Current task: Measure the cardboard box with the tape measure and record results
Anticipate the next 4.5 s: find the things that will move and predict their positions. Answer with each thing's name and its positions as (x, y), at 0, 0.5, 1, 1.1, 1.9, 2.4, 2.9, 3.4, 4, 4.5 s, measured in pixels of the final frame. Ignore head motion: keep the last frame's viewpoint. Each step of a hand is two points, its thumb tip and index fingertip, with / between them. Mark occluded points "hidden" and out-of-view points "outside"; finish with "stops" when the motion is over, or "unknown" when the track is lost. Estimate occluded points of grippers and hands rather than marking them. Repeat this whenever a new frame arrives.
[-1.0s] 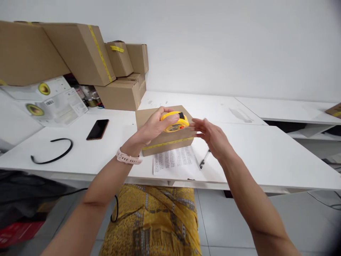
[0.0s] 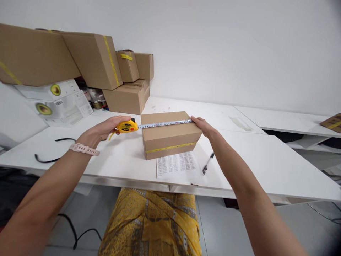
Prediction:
yellow tape measure: (127, 127) (130, 127) (145, 154) (164, 184) (196, 163) (143, 164) (152, 132) (181, 178) (183, 180) (160, 173)
cardboard box with yellow tape stripe: (170, 134) (170, 134) (170, 134) (170, 134) (170, 134) (170, 134) (181, 125) (181, 122) stops
left hand: (133, 118)/(134, 125) (136, 117)/(136, 124) (153, 152)/(157, 153) (173, 181)/(175, 171) (204, 149)/(196, 152) (154, 164)/(144, 155) (165, 130)/(155, 125) (194, 181)/(184, 172) (194, 185)/(184, 170) (171, 176)/(164, 155)

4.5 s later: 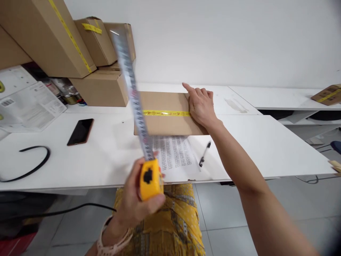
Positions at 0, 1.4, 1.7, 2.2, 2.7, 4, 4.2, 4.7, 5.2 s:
yellow tape measure: (151, 181) (129, 155) (142, 209) (149, 195) (145, 113) (148, 108) stops
black and clear pen: (205, 154) (205, 154) (205, 154) (205, 154) (207, 158) (185, 162) (184, 164) stops
cardboard box with yellow tape stripe: (170, 114) (163, 114) stops
left hand: (162, 189)/(153, 160) (142, 166)/(133, 145) (149, 225)/(150, 199) (153, 212)/(150, 170) (152, 126)/(144, 104) (158, 185)/(163, 174) (161, 183)/(164, 172) (163, 183)/(164, 171) (163, 183)/(163, 173)
right hand: (188, 98)/(183, 84) (194, 135)/(197, 130) (205, 142)/(201, 144) (189, 157)/(191, 152) (204, 146)/(211, 145) (165, 163)/(166, 164) (164, 163)/(168, 164) (164, 164)/(170, 169) (164, 165)/(169, 170)

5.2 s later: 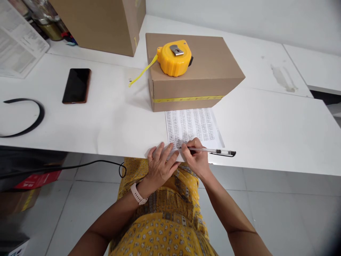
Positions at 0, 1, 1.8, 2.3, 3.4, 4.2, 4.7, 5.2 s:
black and clear pen: (208, 150) (209, 149) (210, 148) (210, 149) (213, 145) (211, 146) (239, 150) (229, 135)
left hand: (177, 161)/(179, 152) (178, 161)/(178, 152) (178, 160)/(178, 152) (178, 160)/(178, 152) (178, 161)/(179, 152) (179, 160)/(180, 152) (176, 161)/(180, 152) (180, 73)/(172, 37)
right hand: (182, 145)/(188, 151) (184, 143)/(189, 151) (185, 144)/(191, 151) (185, 143)/(191, 150) (188, 142)/(194, 149) (187, 143)/(193, 149) (219, 131)/(220, 132) (243, 126)/(237, 116)

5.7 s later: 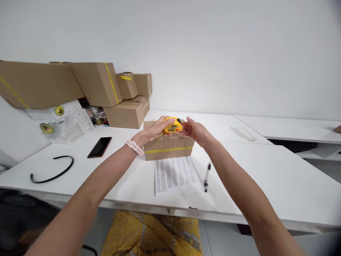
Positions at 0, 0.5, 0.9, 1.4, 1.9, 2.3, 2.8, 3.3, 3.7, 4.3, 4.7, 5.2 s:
yellow tape measure: (173, 126) (136, 125) (132, 128) (133, 128) (132, 128) (144, 148) (176, 148) (168, 156) (137, 152) (131, 138) (159, 170) (157, 165)
cardboard box with yellow tape stripe: (169, 141) (169, 141) (169, 141) (169, 141) (169, 141) (169, 141) (169, 141) (169, 141) (162, 137) (164, 140) (161, 136) (160, 127)
left hand: (175, 119)/(175, 121) (141, 118)/(142, 123) (137, 122)/(138, 125) (136, 121)/(138, 125) (135, 123)/(137, 126) (148, 148)/(153, 148) (180, 136)/(178, 145) (173, 150)/(169, 149) (143, 153)/(136, 144) (136, 132)/(136, 133) (162, 163)/(164, 165) (161, 158)/(161, 160)
right hand: (186, 118)/(180, 125) (193, 121)/(196, 123) (182, 125)/(185, 127) (182, 124)/(182, 129) (182, 125)/(183, 129) (180, 110)/(184, 115) (165, 116)/(169, 119) (176, 109)/(175, 113) (187, 129)/(187, 132) (185, 120)/(189, 130) (175, 114)/(177, 124) (169, 106)/(174, 118)

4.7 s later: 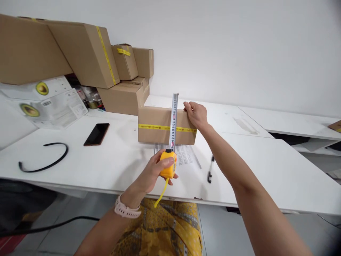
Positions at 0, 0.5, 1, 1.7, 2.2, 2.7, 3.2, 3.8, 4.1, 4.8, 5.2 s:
yellow tape measure: (168, 164) (165, 157) (167, 154) (167, 156) (140, 192) (162, 216) (145, 172) (135, 158) stops
black and clear pen: (211, 169) (211, 169) (211, 169) (211, 169) (211, 169) (211, 169) (211, 169) (216, 166) (206, 171) (184, 159) (186, 158)
cardboard box with yellow tape stripe: (168, 126) (166, 115) (167, 113) (167, 113) (165, 128) stops
left hand: (175, 159)/(174, 158) (172, 151)/(170, 152) (175, 150)/(170, 150) (174, 154)/(170, 149) (142, 200)/(145, 174) (165, 238)/(167, 189) (146, 180)/(147, 156) (175, 194)/(172, 168) (178, 197)/(172, 169) stops
right hand: (185, 101)/(185, 113) (177, 91)/(182, 105) (173, 94)/(181, 102) (173, 92)/(182, 103) (172, 126)/(179, 126) (217, 159)/(211, 160) (201, 173)/(198, 169) (213, 168)/(211, 165) (203, 172)/(205, 172) (168, 157)/(170, 158) (171, 158)/(176, 161)

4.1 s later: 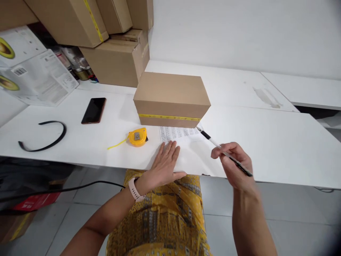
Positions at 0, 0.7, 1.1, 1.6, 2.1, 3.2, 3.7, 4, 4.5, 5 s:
black and clear pen: (224, 151) (193, 137) (196, 136) (196, 136) (196, 136) (198, 135) (197, 138) (196, 128) stops
right hand: (219, 153)/(220, 152) (175, 135)/(177, 135) (179, 136)/(184, 139) (178, 136)/(183, 140) (179, 136)/(184, 139) (180, 136)/(186, 139) (177, 135)/(180, 134) (178, 134)/(183, 137) stops

